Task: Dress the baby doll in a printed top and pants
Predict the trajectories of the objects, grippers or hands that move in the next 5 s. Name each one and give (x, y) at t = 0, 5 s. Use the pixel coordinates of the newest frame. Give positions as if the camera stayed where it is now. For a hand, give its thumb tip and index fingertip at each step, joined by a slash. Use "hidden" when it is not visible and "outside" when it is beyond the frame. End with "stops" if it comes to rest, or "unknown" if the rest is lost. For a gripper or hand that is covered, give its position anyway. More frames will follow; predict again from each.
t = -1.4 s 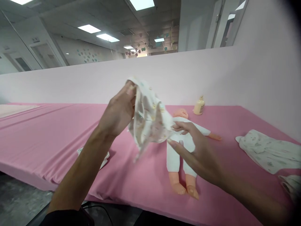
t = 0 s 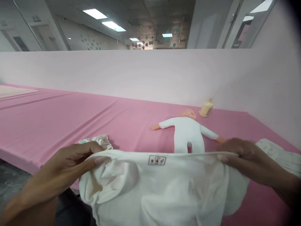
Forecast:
white printed baby top: (162, 187) (159, 131)
baby doll: (188, 133) (181, 134)
left hand: (103, 157)/(103, 162) (170, 116)/(172, 120)

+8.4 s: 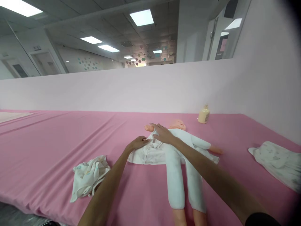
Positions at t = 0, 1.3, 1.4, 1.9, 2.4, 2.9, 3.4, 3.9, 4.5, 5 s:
white printed baby top: hidden (147, 150) (146, 149) (156, 148) (152, 141) (158, 147) (158, 147) (157, 148) (157, 147) (164, 147)
right hand: (154, 135)/(150, 125) (150, 137)/(150, 129) (150, 139)/(149, 130) (156, 139)/(154, 136) (167, 129)/(163, 129) (168, 131)/(163, 130) (167, 131)/(163, 130) (167, 132)/(163, 131) (168, 132)/(164, 131) (172, 135)/(170, 132)

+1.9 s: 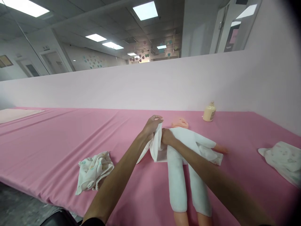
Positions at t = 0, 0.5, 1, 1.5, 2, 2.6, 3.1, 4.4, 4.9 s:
white printed baby top: (157, 146) (152, 138) (157, 145) (157, 145) (156, 146) (156, 145) (160, 145) hidden (211, 148)
baby doll: (182, 146) (184, 146) (182, 147) (182, 147) (182, 147) (182, 147) (181, 147) (177, 142) (173, 143)
left hand: (163, 120)/(162, 119) (162, 146)/(161, 134) (143, 144)/(142, 140) (143, 146)/(142, 143) (140, 155)/(144, 152) (142, 133)/(144, 133) (158, 137)/(159, 134) (199, 135)/(200, 130) (196, 135)/(193, 132)
right hand: (159, 136)/(156, 134) (169, 127)/(166, 127) (170, 129)/(166, 127) (170, 129)/(166, 128) (170, 130)/(166, 129) (170, 130)/(166, 128) (175, 133)/(172, 130) unknown

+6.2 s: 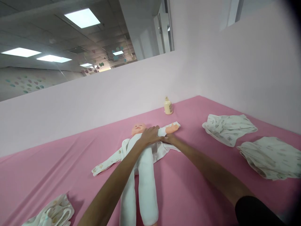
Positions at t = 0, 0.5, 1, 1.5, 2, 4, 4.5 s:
white printed baby top: (164, 146) (166, 146) (169, 142) (169, 141) (169, 141) (166, 146) (158, 145)
left hand: (165, 137)/(158, 134) (172, 130)/(168, 129) (168, 131)/(164, 130) (166, 136)/(163, 130) (161, 133)/(162, 134) (129, 163)/(129, 161) (124, 153)/(123, 149)

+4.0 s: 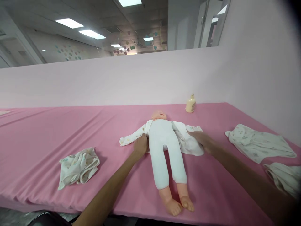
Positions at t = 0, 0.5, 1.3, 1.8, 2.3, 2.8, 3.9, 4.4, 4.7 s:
white printed baby top: (184, 138) (181, 134) (171, 139) (175, 138) (155, 139) (155, 139) (157, 140) stops
left hand: (146, 142)/(146, 141) (150, 131)/(148, 127) (153, 122)/(153, 124) (155, 120)/(155, 123) (155, 121)/(153, 124) (156, 122)/(156, 126) (158, 121)/(160, 125) stops
right hand: (188, 133)/(190, 138) (178, 124)/(182, 129) unknown

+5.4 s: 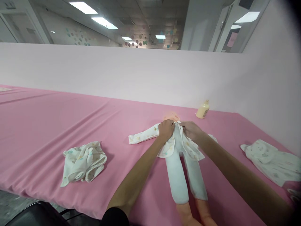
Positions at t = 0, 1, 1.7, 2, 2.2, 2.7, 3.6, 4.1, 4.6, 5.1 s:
left hand: (174, 123)/(175, 125) (173, 123)/(174, 128) (173, 125)/(173, 129) (172, 124)/(171, 128) (173, 123)/(171, 128) (173, 122)/(172, 126) (173, 131)/(171, 131) unknown

